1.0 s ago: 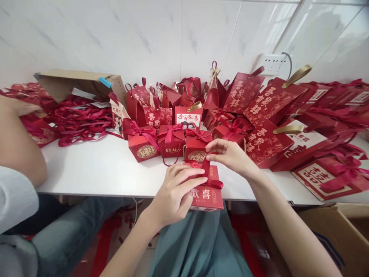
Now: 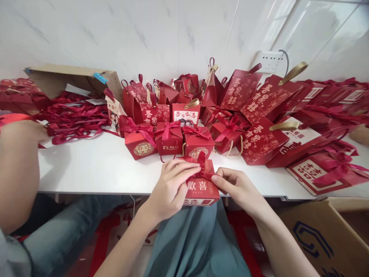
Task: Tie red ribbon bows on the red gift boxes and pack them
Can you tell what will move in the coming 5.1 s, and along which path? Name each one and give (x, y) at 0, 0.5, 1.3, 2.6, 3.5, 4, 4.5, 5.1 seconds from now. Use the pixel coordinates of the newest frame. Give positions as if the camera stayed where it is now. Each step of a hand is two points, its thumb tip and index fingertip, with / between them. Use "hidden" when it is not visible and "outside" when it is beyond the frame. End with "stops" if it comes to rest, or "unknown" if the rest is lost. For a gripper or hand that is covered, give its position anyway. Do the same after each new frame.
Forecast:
flat red gift box with Chinese lettering and ribbon bow: (199, 184) (197, 182) (198, 183) (196, 181) (181, 184) (180, 180) (178, 182) (175, 178)
left hand: (184, 179)/(201, 171) (179, 173)/(178, 169) (182, 176)/(173, 190) (185, 184)/(175, 173) (170, 184)/(163, 172) (172, 181)/(172, 179) (161, 195)/(151, 218) (169, 218)/(169, 233)
right hand: (210, 173)/(222, 187) (213, 170)/(223, 184) (214, 171)/(223, 186) (225, 187)/(226, 180) (208, 181)/(204, 178) (176, 200)/(176, 163) (179, 199)/(175, 170) (191, 196)/(180, 178)

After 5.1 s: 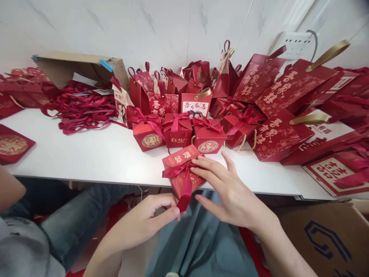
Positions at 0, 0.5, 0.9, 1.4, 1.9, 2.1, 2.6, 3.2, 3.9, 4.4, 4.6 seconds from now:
flat red gift box with Chinese lettering and ribbon bow: (184, 171) (189, 170) (192, 171) (190, 170) (190, 172) (192, 173) (191, 172) (191, 175) (194, 179) stops
left hand: (179, 210)/(179, 225) (182, 160)/(186, 161) (188, 162)/(187, 162) (187, 164)/(200, 163) (189, 164)/(199, 161) (190, 163)/(198, 153) (169, 162)/(164, 180) (164, 163)/(169, 163) (180, 168)/(173, 177) (178, 172)/(173, 177) (177, 171)/(174, 173)
right hand: (202, 190)/(190, 171) (193, 194)/(184, 183) (210, 216)/(202, 213) (216, 169)/(220, 185) (221, 189)/(222, 205) (234, 154)/(231, 170) (198, 150)/(207, 161) (205, 156)/(212, 167) stops

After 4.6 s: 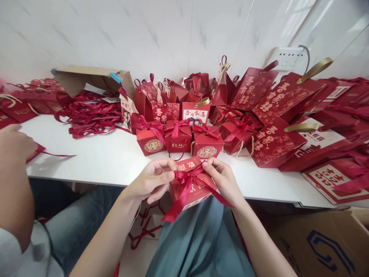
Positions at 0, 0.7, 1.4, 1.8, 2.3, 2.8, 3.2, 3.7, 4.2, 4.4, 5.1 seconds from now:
left hand: (175, 173)/(173, 176) (177, 170)/(175, 173) (173, 173)/(169, 175) (170, 168)/(164, 171) (170, 167)/(166, 168) (171, 169)/(170, 167) (165, 166)/(161, 159) (167, 170)/(160, 187) (166, 172)/(162, 187) (166, 170)/(164, 175) (195, 202)/(203, 200)
right hand: (202, 162)/(208, 171) (202, 162)/(208, 172) (202, 163)/(208, 173) (202, 166)/(209, 176) (202, 166)/(209, 176) (203, 166)/(210, 177) (202, 167)/(209, 177) (203, 167)/(210, 179) (207, 169)/(208, 175) (198, 211)/(203, 154) (193, 197)/(221, 158)

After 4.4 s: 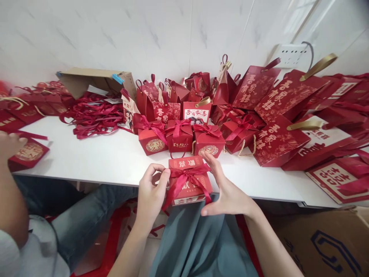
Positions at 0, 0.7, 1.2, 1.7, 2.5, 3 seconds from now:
flat red gift box with Chinese lettering and ribbon bow: (189, 180) (193, 177) (198, 177) (227, 166) (298, 175) outside
left hand: (168, 169)/(166, 174) (196, 201)/(204, 198) (185, 190)/(189, 189) (188, 173)/(189, 168) (200, 182)/(222, 173) (201, 181)/(223, 173)
right hand: (200, 209)/(205, 153) (194, 196)/(222, 157) (198, 195)/(227, 156) (225, 188)/(261, 152) (323, 188)/(316, 169) outside

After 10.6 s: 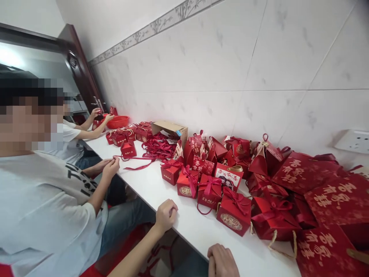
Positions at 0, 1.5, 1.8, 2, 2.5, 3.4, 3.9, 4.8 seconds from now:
small red gift box with gold emblem and ribbon bow: (188, 183) (175, 192) (187, 202) (202, 221) (201, 220) (197, 220) (200, 222) (205, 232)
left hand: (172, 207)/(176, 212) (176, 204)/(173, 191) (187, 219)/(186, 201) (181, 220)/(185, 204) (196, 194)/(196, 199) (188, 203)/(184, 209) (175, 193)/(173, 197) (164, 188)/(161, 192)

